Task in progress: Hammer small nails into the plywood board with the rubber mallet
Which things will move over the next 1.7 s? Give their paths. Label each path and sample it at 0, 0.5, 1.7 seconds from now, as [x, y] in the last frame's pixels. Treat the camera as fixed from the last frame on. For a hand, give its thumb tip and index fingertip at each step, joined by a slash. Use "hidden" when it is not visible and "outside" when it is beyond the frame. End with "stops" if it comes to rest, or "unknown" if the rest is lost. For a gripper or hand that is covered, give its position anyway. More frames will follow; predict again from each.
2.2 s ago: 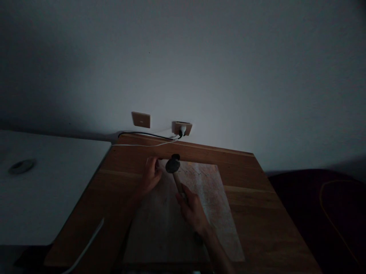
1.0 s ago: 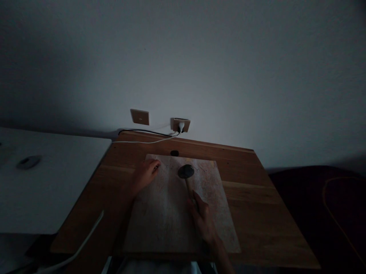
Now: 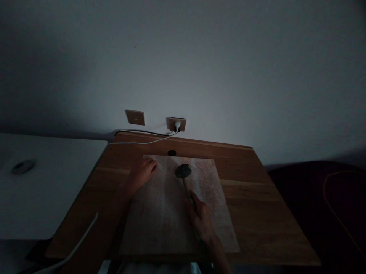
rubber mallet with wooden handle: [188, 195] [188, 194] [174, 185]
right hand: [186, 198]/[186, 191] [186, 198]/[185, 191] [170, 190]/[169, 184]

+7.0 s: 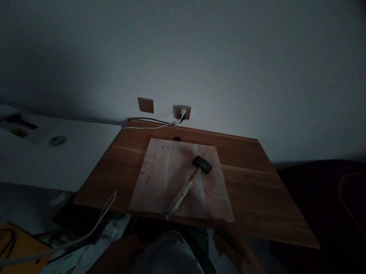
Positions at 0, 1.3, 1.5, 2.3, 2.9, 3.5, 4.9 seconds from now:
rubber mallet with wooden handle: [190, 183] [190, 183] [190, 183] [189, 181] [204, 184] [240, 188] [240, 186]
left hand: [133, 256]/[142, 254] [145, 194]/[152, 191] [146, 193]/[154, 191] [163, 182]/[162, 168] [172, 154]/[176, 147] [162, 148]/[170, 145] [169, 146]/[168, 148]
right hand: [213, 237]/[213, 241] [196, 193]/[194, 188] [196, 195]/[194, 189] [183, 186]/[185, 176] [199, 185]/[197, 183] [239, 190]/[235, 183] [202, 152]/[197, 148]

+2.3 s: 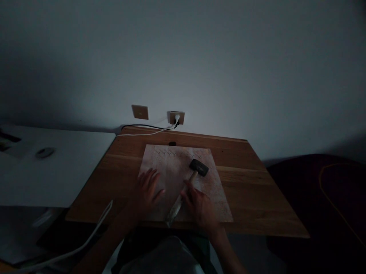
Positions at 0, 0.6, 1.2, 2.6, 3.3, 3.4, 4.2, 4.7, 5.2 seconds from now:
rubber mallet with wooden handle: [188, 186] [202, 188] [237, 189] stops
left hand: [162, 189]/[161, 175] [169, 160]/[172, 153] [159, 155]/[166, 151] [165, 152]/[164, 154] [172, 158]/[169, 155] [169, 156]/[172, 154] [172, 154]/[169, 156] [174, 155]/[174, 154] [173, 153]/[175, 156]
right hand: [183, 191]/[183, 182] [198, 190]/[196, 188] [236, 191]/[231, 184] [198, 156]/[193, 153] [196, 155]/[193, 155] [194, 156]/[191, 156] [188, 156]/[186, 156] [177, 156]/[178, 153] [184, 158]/[181, 158]

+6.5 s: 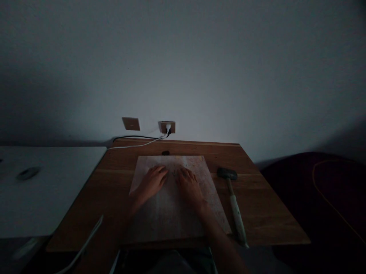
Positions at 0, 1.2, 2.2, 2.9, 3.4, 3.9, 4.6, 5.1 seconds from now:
rubber mallet with wooden handle: [233, 198] hidden [199, 196] [138, 198] stops
plywood board: [173, 195] [173, 195] [172, 195] [137, 195] [127, 195] [117, 196] [174, 200] [177, 204]
bunch of small nails: [172, 177] [174, 195] stops
left hand: [164, 177]/[169, 172] [153, 199]/[159, 189] [154, 218]/[158, 202] [122, 207]/[122, 200] unknown

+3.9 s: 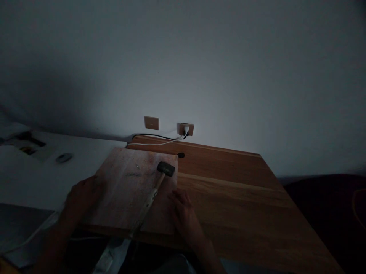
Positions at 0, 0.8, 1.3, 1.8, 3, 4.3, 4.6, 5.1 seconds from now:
rubber mallet with wooden handle: [154, 193] [154, 193] [154, 193] [217, 221] [242, 236] [232, 237] stops
plywood board: [134, 188] [187, 202] [190, 206] [185, 212] stops
left hand: [103, 184]/[106, 179] [146, 195]/[148, 190] [153, 200]/[152, 195] [169, 209]/[170, 200] [205, 189]/[207, 190] [208, 178]/[211, 177] stops
right hand: [174, 207]/[166, 197] [235, 205]/[233, 200] [236, 210]/[233, 204] [220, 217]/[220, 223] [251, 246]/[239, 245] [243, 246]/[232, 240] stops

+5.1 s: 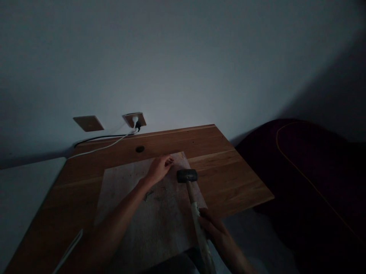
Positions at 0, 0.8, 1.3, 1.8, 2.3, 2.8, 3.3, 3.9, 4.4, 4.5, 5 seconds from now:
rubber mallet with wooden handle: [195, 209] [195, 207] [198, 184] [193, 181] [190, 182] [191, 182] [191, 181] [190, 182] [189, 184] [190, 183] [195, 188]
left hand: [171, 164]/[174, 162] [171, 165]/[175, 163] [172, 166]/[174, 165] [175, 168]/[174, 164] [177, 171]/[173, 158] [173, 167]/[173, 166] [174, 167]/[174, 166] [175, 170]/[175, 160] [177, 171]/[175, 159] [176, 171]/[175, 159] [160, 188]/[162, 184]
right hand: [200, 217]/[198, 212] [189, 191]/[184, 194] [188, 177]/[189, 179] [182, 175]/[185, 176] [178, 178]/[182, 180] [180, 178]/[182, 179] [180, 176]/[182, 175] [179, 178]/[182, 177] [179, 180]/[181, 181] [178, 180]/[180, 180] [186, 184]/[187, 185]

